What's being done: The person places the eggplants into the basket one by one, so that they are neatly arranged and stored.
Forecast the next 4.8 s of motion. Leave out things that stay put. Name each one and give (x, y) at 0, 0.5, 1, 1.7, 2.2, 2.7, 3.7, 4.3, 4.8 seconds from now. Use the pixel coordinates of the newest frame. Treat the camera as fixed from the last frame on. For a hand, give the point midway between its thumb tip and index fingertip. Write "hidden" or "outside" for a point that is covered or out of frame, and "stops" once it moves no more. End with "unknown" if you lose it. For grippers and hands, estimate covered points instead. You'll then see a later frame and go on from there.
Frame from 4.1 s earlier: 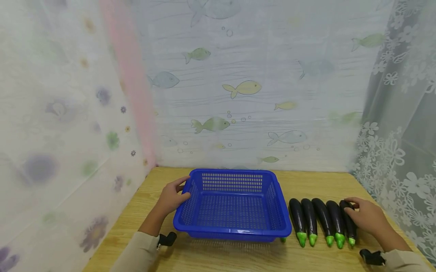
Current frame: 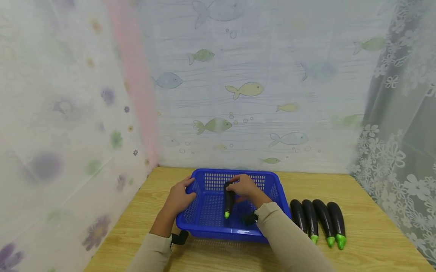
dark purple eggplant with green stem: (229, 199) (220, 202) (213, 207) (205, 209) stops
right hand: (226, 184) (219, 189) (212, 193) (206, 194) (206, 194) (207, 190) (221, 181) (238, 176) (262, 177)

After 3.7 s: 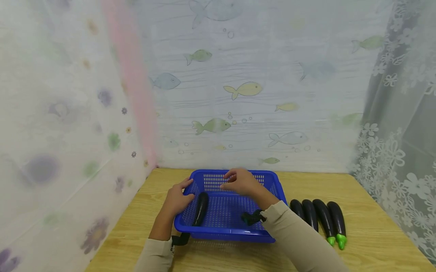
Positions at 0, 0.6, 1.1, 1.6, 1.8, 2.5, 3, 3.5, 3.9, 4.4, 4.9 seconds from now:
right hand: (220, 182) (238, 177) (261, 177) (282, 183) (288, 185) (311, 193) (328, 196) (336, 201) (337, 204) (335, 204) (333, 206)

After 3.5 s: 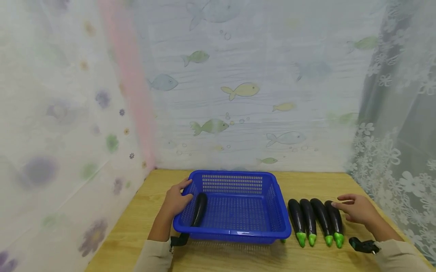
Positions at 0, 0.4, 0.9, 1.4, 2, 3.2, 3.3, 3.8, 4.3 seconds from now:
dark purple eggplant with green stem: (336, 221) (336, 221) (334, 221) (334, 221) (334, 216) (312, 204) (309, 203) (294, 197) (283, 193)
right hand: (334, 200) (334, 203) (333, 203) (331, 205) (332, 200) (310, 186) (307, 184) (293, 178) (282, 176)

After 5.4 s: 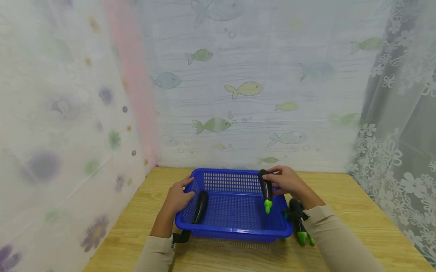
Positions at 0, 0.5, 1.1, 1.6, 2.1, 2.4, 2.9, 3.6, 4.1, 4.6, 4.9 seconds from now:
dark purple eggplant with green stem: (266, 190) (258, 190) (244, 193) (239, 196) (231, 199) (226, 203) (218, 204) (213, 206) stops
right hand: (264, 174) (254, 174) (241, 177) (237, 180) (230, 184) (225, 187) (219, 190) (215, 194) (215, 196) (215, 194) (216, 191)

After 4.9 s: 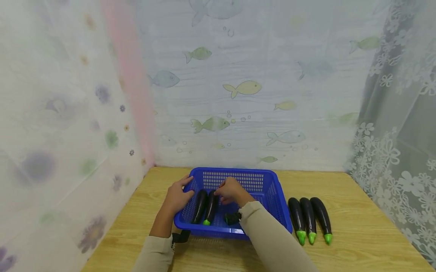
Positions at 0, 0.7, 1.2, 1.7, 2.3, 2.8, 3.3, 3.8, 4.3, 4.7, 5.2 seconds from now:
right hand: (215, 191) (216, 181) (222, 178) (234, 179) (255, 181) (282, 179) (308, 178) (326, 181) (323, 195) (320, 199) (319, 198)

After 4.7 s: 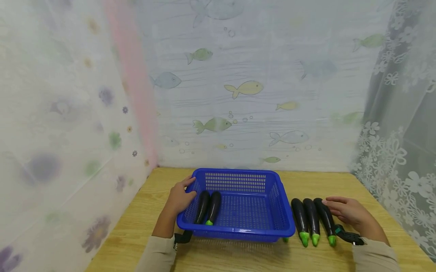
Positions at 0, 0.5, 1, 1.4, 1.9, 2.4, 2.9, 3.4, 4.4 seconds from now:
dark purple eggplant with green stem: (326, 219) (326, 219) (326, 219) (324, 215) (325, 205) (318, 191) (309, 185) (295, 183) (276, 184)
right hand: (324, 200) (323, 199) (321, 201) (323, 199) (325, 188) (319, 176) (308, 168) (294, 166) (272, 167)

